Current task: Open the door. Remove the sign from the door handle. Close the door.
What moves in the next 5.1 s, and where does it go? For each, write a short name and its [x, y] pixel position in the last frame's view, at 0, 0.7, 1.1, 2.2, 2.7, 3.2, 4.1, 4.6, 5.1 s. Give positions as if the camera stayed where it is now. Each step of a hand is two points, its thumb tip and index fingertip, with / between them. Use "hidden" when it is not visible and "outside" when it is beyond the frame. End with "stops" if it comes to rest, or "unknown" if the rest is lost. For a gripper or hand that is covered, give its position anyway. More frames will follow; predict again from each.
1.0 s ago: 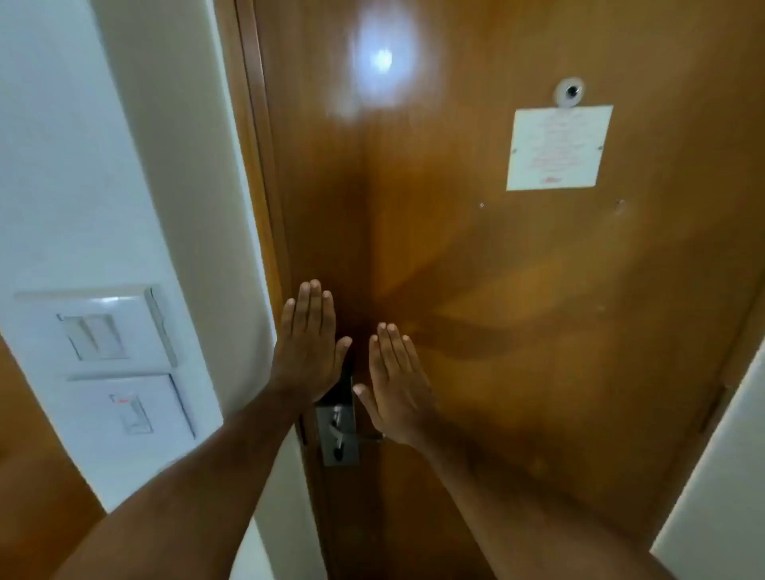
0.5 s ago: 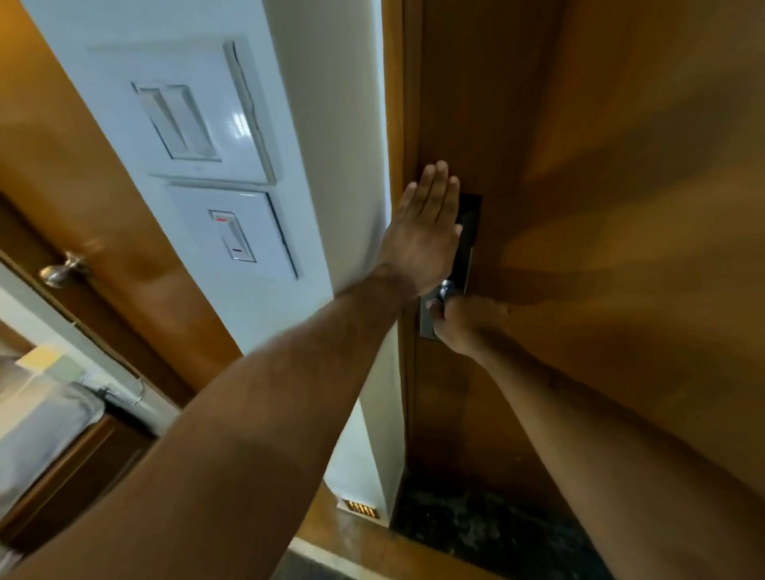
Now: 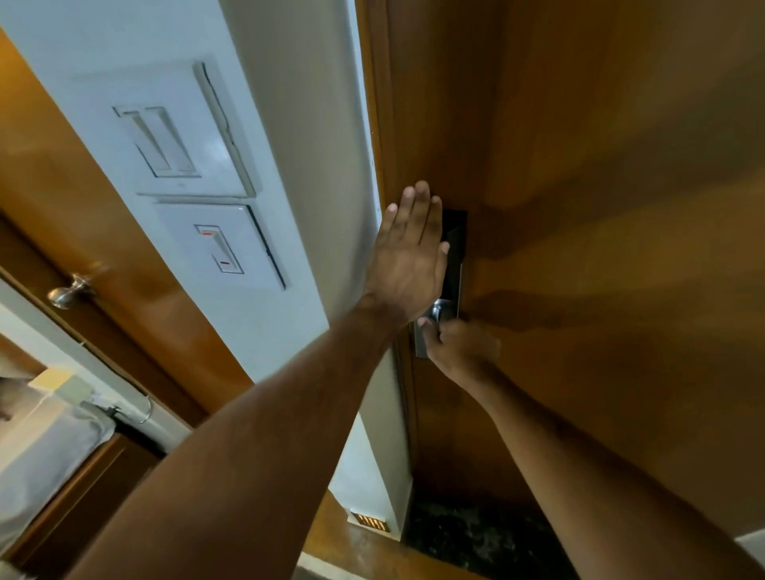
brown wooden door with lever handle: [562, 251] [667, 271] outside hidden hidden hidden hidden outside [701, 281]
white do-not-disturb sign: hidden hidden hidden outside outside outside outside [343, 393] [283, 319]
left hand: [442, 243]/[426, 200] [417, 391]/[363, 310] outside/[458, 471] outside outside outside outside [322, 377]/[321, 364] [254, 319]/[250, 309]
right hand: [423, 318]/[444, 349] [429, 447]/[468, 489] outside unknown

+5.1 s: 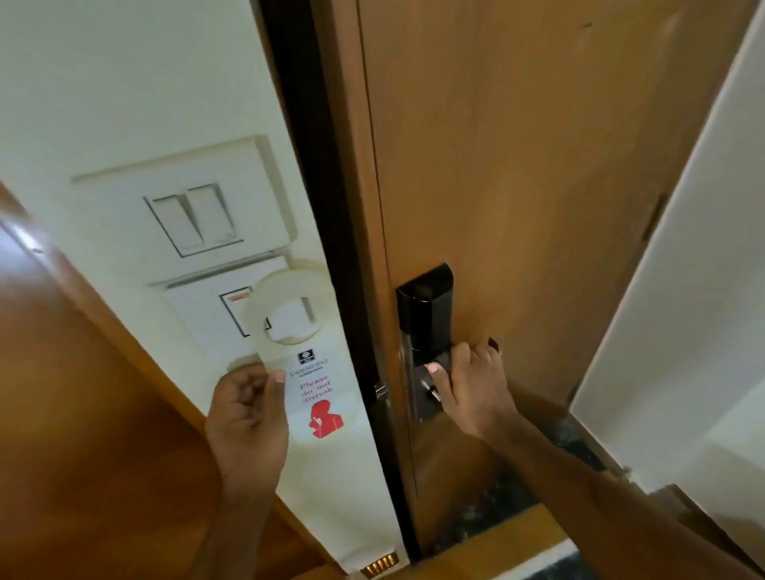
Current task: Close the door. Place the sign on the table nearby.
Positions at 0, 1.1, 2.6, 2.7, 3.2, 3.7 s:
brown wooden door with lever handle: [514, 227] [484, 238] [641, 479] stops
white do-not-disturb sign: [305, 359] [305, 341] outside outside outside outside
left hand: [277, 373]/[267, 366] [273, 363]/[269, 357] outside outside outside outside
right hand: [434, 360]/[448, 371] [380, 315]/[389, 314] outside outside outside outside

